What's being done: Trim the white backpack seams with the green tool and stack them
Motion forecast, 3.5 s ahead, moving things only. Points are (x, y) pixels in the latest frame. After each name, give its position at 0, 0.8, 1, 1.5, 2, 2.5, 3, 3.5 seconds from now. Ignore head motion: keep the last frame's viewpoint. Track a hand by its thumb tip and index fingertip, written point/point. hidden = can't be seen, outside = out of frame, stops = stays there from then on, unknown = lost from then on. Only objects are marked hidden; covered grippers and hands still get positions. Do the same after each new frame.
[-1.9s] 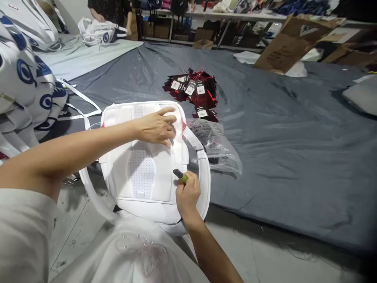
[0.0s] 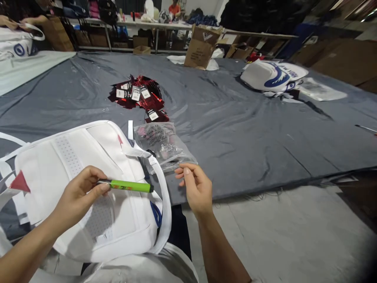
green pen-shaped tool: (127, 186) (128, 177) (126, 177) (122, 169) (135, 174) (154, 180) (155, 186) (155, 194)
clear plastic bag with dark items: (165, 145) (175, 128) (168, 128) (167, 124) (167, 130) stops
left hand: (109, 185)/(105, 180) (110, 174)/(112, 175) (109, 175)/(113, 173) (108, 172)/(108, 170) (120, 182)/(117, 177) (140, 190)/(143, 186) (139, 195)/(146, 178) (146, 188)/(149, 165)
right hand: (181, 171)/(174, 167) (164, 132)/(165, 131) (155, 137)/(157, 134) (179, 131)/(179, 118) (159, 170)/(155, 160) (153, 177)/(151, 180) unknown

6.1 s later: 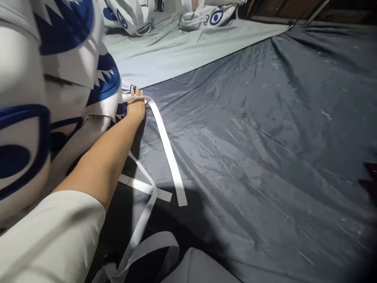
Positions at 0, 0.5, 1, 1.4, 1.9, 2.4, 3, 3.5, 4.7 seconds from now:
white backpack: (197, 269) (197, 269) (197, 269) (197, 269) (179, 237) outside outside outside (193, 238)
left hand: (141, 102)/(143, 98) (155, 135)/(156, 134) unknown

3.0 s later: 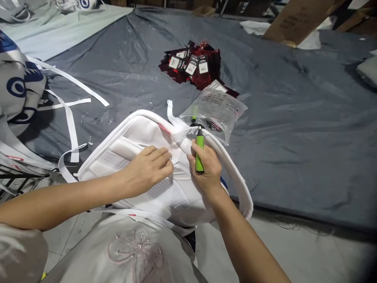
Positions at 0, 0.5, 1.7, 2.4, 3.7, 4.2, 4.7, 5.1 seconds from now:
white backpack: (153, 173) (156, 171) (141, 142) (149, 131) (146, 128) (142, 130) (145, 130) (146, 136)
green pen-shaped tool: (200, 152) (223, 174) (182, 174) (172, 164) (173, 161) (173, 161) (172, 159) (175, 166)
left hand: (166, 165)/(169, 165) (174, 166)/(169, 164) (149, 159)/(147, 160) (147, 157)/(150, 159) (148, 156)/(152, 157) (149, 157)/(153, 156) (149, 155)/(153, 156) (149, 149)/(150, 149)
right hand: (191, 157)/(191, 146) (201, 167)/(202, 159) (162, 164)/(164, 163) (154, 159)/(158, 161) (155, 157)/(158, 160) (155, 156)/(159, 160) (155, 157)/(158, 160) (159, 159)/(163, 160)

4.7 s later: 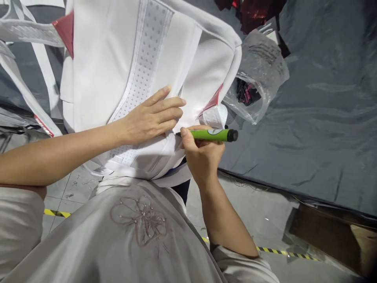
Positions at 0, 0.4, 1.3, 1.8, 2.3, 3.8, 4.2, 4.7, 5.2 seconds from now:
white backpack: (146, 85) (145, 95) (134, 126) (134, 111) (151, 138) (156, 138) (152, 137) (151, 136) (148, 139)
green pen-shaped tool: (207, 134) (211, 144) (276, 214) (252, 196) (191, 182) (198, 106) (207, 134) (187, 130) (182, 131)
left hand: (174, 125)/(173, 126) (173, 116)/(171, 115) (175, 126)/(167, 111) (172, 125)/(162, 111) (158, 129)/(154, 128) (165, 93)/(209, 40) (168, 93)/(211, 39) (171, 90)/(207, 40) (171, 89)/(204, 43)
right hand: (182, 128)/(184, 133) (189, 133)/(192, 134) (245, 190)/(276, 181) (232, 180)/(231, 173) (194, 171)/(189, 153) (181, 108)/(202, 83) (193, 124)/(196, 113) (178, 132)/(174, 121) (178, 128)/(169, 123)

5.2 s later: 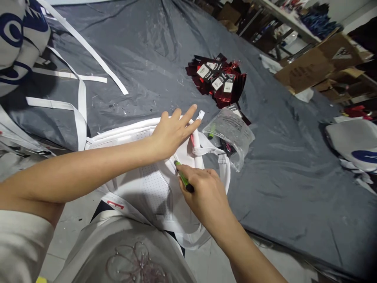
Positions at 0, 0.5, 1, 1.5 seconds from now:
left hand: (176, 142)/(199, 120) (177, 136)/(198, 121) (178, 134)/(198, 121) (177, 138)/(198, 120)

